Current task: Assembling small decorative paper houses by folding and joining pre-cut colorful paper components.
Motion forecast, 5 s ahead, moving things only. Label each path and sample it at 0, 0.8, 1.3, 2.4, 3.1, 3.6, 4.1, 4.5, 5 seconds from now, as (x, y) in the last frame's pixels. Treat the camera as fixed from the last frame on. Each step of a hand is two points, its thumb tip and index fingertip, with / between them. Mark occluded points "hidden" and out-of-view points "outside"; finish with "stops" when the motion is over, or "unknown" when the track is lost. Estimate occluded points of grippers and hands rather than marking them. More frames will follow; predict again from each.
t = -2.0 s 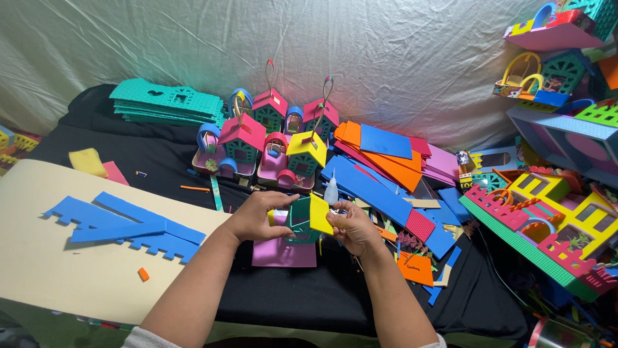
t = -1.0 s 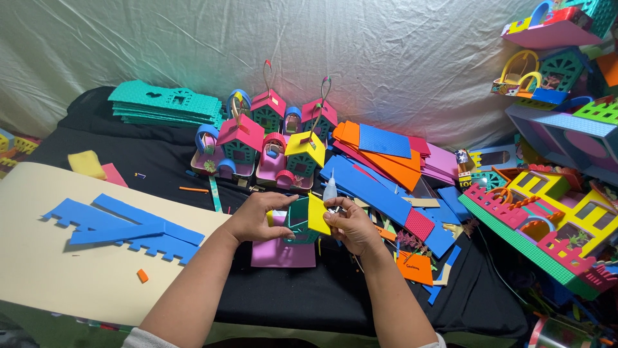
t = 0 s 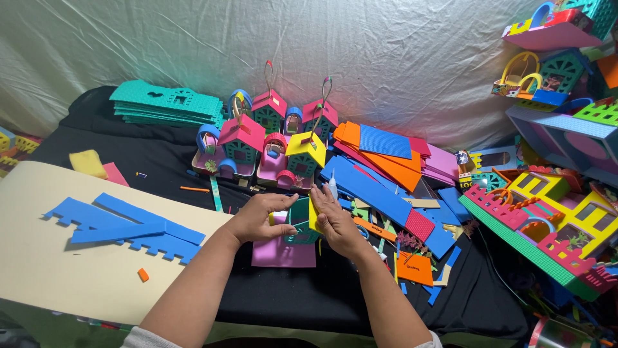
yellow roof panel: (270, 219) (270, 219) (270, 219) (270, 219) (264, 225) (269, 207) (305, 208) stops
left hand: (296, 230)/(301, 197) (305, 231)/(303, 224) (303, 230)/(303, 226) (299, 205)/(306, 197) (271, 240)/(269, 196) (266, 196)/(265, 184) (292, 191)/(296, 185) (295, 196)/(300, 189) (297, 199)/(302, 191)
right hand: (317, 215)/(310, 189) (335, 227)/(312, 188) (330, 198)/(330, 199) (319, 214)/(308, 195) (337, 208)/(327, 184) (339, 205)/(325, 187) (315, 234)/(314, 191) stops

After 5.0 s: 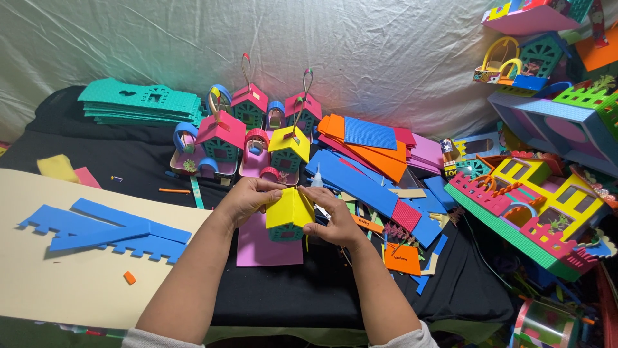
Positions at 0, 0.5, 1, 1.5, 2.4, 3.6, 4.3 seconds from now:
left hand: (282, 196)/(287, 187) (283, 199)/(288, 190) (284, 198)/(288, 191) (283, 198)/(286, 190) (286, 227)/(293, 199) stops

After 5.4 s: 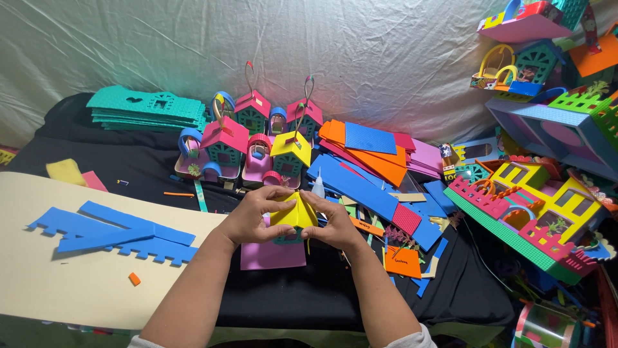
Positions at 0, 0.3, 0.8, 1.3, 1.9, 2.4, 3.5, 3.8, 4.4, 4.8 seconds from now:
right hand: (296, 236)/(300, 192) (294, 231)/(297, 192) (294, 229)/(295, 192) (293, 233)/(299, 187) (299, 198)/(292, 194) (300, 199)/(294, 195) (300, 196)/(295, 193) stops

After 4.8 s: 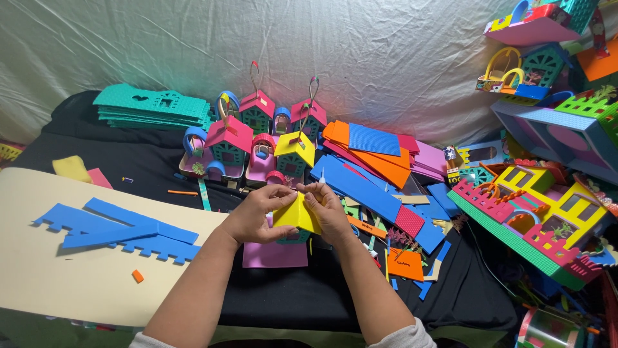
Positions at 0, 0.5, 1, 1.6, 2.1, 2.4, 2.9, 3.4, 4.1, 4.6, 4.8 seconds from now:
small white glue bottle: (323, 181) (323, 181) (323, 181) (323, 181) (323, 181) (323, 181) (313, 187) (316, 188) (325, 183) (304, 159) (296, 158)
right hand: (305, 195)/(305, 189) (302, 194)/(306, 185) (303, 194)/(308, 185) (303, 194)/(309, 184) (333, 181)/(336, 176) (344, 202)/(346, 204) (313, 198)/(329, 188) (313, 197)/(330, 185) (324, 188)/(332, 181) (323, 163)/(324, 144) (314, 169)/(311, 151)

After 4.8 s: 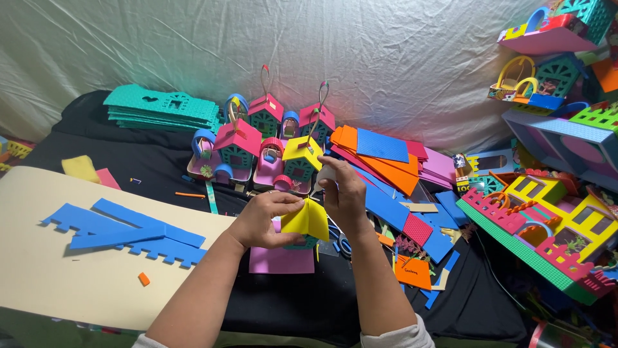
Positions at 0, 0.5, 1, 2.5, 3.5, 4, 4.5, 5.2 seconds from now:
small white glue bottle: (325, 176) (314, 175) (314, 177) (309, 181) (312, 183) (313, 186) (316, 185) (318, 185)
right hand: (323, 175)/(321, 156) (320, 175)/(316, 159) (319, 175)/(315, 161) (318, 177)/(311, 164) (319, 178)/(312, 166) (321, 182)/(313, 170) stops

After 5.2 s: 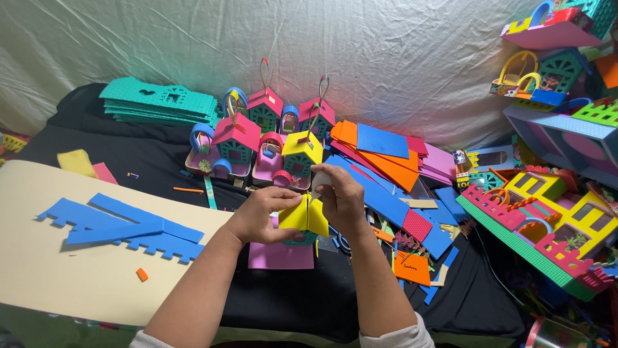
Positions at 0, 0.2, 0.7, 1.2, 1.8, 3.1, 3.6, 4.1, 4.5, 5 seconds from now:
yellow roof panel: (294, 215) (294, 214) (294, 213) (293, 214) (293, 214) (288, 206) (280, 201) stops
small white glue bottle: (322, 181) (320, 183) (321, 183) (320, 183) (321, 188) (335, 181) (325, 176) (319, 177) stops
left hand: (300, 235)/(305, 200) (299, 234)/(305, 200) (299, 234)/(304, 199) (299, 233)/(304, 200) (298, 234)/(304, 200) (294, 228)/(297, 194) (286, 222)/(288, 188) stops
right hand: (322, 179)/(313, 167) (320, 182)/(311, 170) (320, 182)/(313, 169) (320, 183)/(311, 171) (318, 190)/(309, 174) (341, 179)/(338, 163) (324, 175)/(322, 160) (320, 175)/(314, 163) stops

